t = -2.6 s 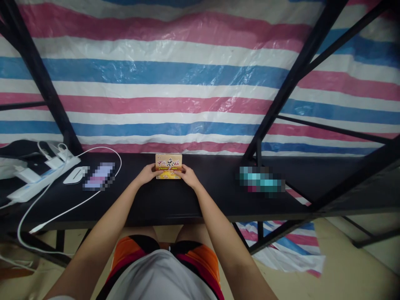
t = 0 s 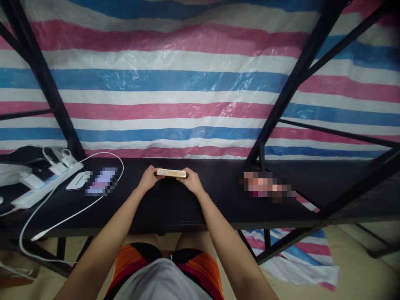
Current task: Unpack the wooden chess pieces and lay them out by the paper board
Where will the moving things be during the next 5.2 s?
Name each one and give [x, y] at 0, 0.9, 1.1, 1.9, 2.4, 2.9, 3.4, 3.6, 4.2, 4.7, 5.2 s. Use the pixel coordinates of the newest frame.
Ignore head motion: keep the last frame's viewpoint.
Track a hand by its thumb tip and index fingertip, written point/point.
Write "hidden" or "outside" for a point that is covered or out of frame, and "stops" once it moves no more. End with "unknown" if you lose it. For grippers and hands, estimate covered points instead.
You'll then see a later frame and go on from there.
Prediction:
left hand: [165, 177]/[163, 171] [166, 177]/[166, 172] [168, 176]/[168, 174] [173, 176]/[173, 175] [168, 172]/[166, 168] [167, 173]/[165, 170] [166, 175]/[164, 169] [162, 175]/[165, 170] [162, 172]/[163, 173] [161, 172]/[162, 173] [167, 171]/[163, 169]
right hand: [178, 178]/[180, 174] [183, 174]/[183, 162] [183, 173]/[185, 160] [173, 176]/[173, 166] [178, 172]/[178, 168] [177, 173]/[178, 172] [177, 175]/[180, 170] [181, 176]/[180, 169] [185, 174]/[182, 168] [186, 173]/[182, 169] [182, 171]/[183, 166]

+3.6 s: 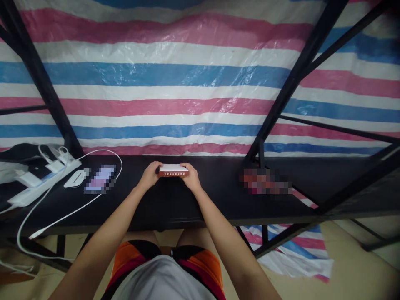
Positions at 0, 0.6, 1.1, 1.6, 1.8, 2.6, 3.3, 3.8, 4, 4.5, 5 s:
yellow printed chess box lid: [174, 173] hidden hidden [171, 168] [170, 175] [170, 177] [167, 173] [169, 175] [168, 170] [170, 156] [167, 158]
white box tray of chess pieces: [174, 167] [174, 169] [173, 169] hidden hidden hidden hidden hidden [169, 180] stops
left hand: [162, 172]/[164, 168] [162, 170]/[162, 170] [160, 169]/[161, 170] [166, 168]/[163, 166] [165, 171]/[159, 177] [164, 182]/[159, 173] [162, 171]/[160, 174] [163, 172]/[157, 181] [159, 165]/[155, 175] [156, 161]/[158, 157] [160, 165]/[157, 156]

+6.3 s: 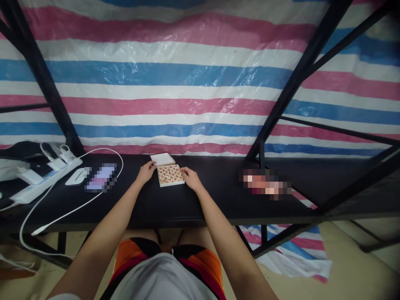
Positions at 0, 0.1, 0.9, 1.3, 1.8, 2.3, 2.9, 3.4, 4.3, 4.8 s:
round wooden chess piece: hidden hidden hidden hidden hidden hidden hidden [178, 172] [190, 169] hidden
right hand: [183, 173]/[179, 171] [183, 173]/[179, 171] [183, 175]/[180, 172] [183, 174]/[181, 172] [184, 174]/[180, 172] [183, 173]/[180, 172] [181, 172]/[179, 170] [178, 172]/[178, 171] [188, 169]/[189, 168] [185, 173]/[183, 168]

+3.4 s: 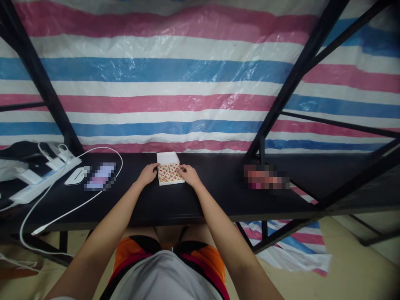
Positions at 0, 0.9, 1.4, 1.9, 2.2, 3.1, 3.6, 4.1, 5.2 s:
round wooden chess piece: [178, 169] [189, 166] hidden hidden hidden hidden hidden hidden hidden
right hand: [178, 170]/[178, 168] [188, 166]/[188, 165] [184, 171]/[182, 166] [184, 173]/[182, 166] [184, 172]/[181, 165] [177, 167]/[173, 165] [176, 168]/[173, 170] [176, 168]/[174, 170] [180, 168]/[178, 167]

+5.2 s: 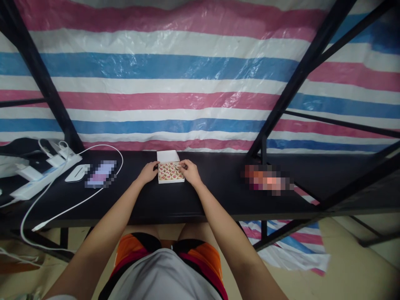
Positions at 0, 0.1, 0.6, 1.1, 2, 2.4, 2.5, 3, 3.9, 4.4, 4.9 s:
right hand: [180, 167]/[179, 166] [183, 166]/[182, 165] [186, 170]/[184, 170] [184, 171]/[182, 169] [184, 170]/[184, 169] [185, 169]/[184, 170] [185, 168]/[183, 169] [178, 173]/[176, 171] [188, 171]/[186, 169] [185, 167]/[184, 168] [179, 177]/[177, 176]

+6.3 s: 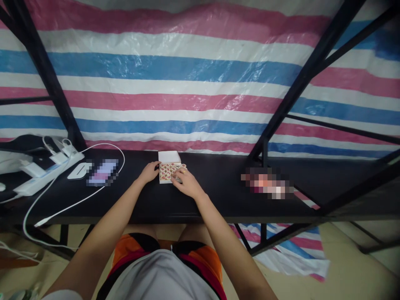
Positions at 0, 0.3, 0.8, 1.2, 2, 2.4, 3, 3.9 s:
round wooden chess piece: hidden hidden hidden [175, 173] [189, 166] stops
right hand: [174, 179]/[173, 177] [172, 181]/[171, 180] [171, 179]/[171, 179] [175, 175]/[174, 174] [194, 168]/[188, 165] [191, 168]/[186, 163] [193, 169]/[186, 162] [174, 175]/[172, 177]

